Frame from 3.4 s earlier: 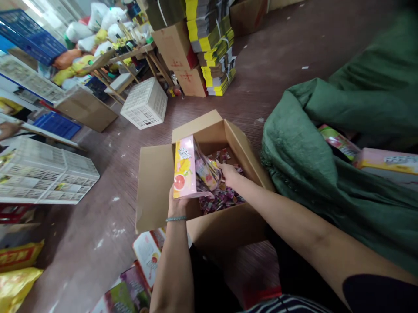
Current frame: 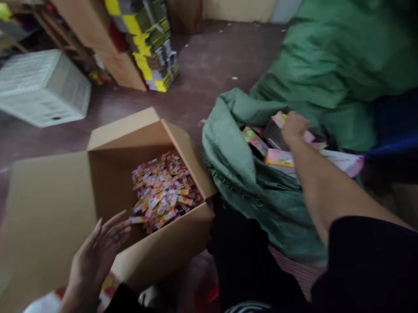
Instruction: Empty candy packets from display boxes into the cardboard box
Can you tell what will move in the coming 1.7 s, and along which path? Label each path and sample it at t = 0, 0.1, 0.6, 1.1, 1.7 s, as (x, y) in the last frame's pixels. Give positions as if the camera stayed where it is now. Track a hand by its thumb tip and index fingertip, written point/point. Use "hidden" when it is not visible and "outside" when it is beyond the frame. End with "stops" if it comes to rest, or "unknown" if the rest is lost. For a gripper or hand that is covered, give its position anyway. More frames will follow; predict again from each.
pink and yellow candy display box: (286, 132) (277, 146) hidden hidden hidden
green candy display box: hidden hidden outside (98, 286) (116, 269)
left hand: (110, 218)/(126, 211) (86, 231)/(103, 223) unknown

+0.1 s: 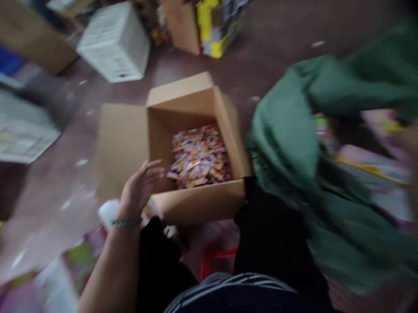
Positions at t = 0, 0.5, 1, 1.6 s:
green candy display box: hidden (122, 236) (141, 211) (151, 205)

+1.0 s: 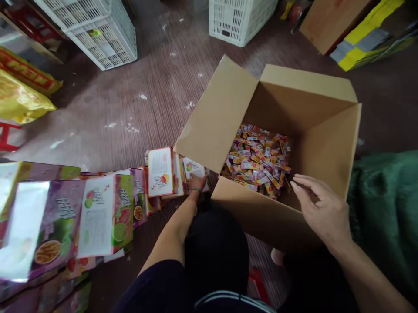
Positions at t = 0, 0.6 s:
right hand: (295, 184)/(292, 181) (287, 192)/(284, 189)

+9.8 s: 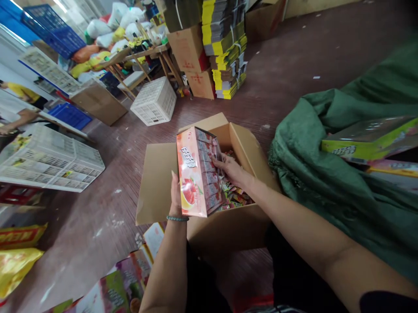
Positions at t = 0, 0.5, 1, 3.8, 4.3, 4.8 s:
peach-pink grapefruit candy display box: (199, 171) (199, 182) (208, 170) (196, 178) (223, 168) (274, 151)
right hand: (209, 161)/(212, 161) (211, 168)/(208, 164) (208, 158)/(221, 163) (211, 196)/(213, 197) (220, 173)/(225, 163) (315, 179)/(340, 127)

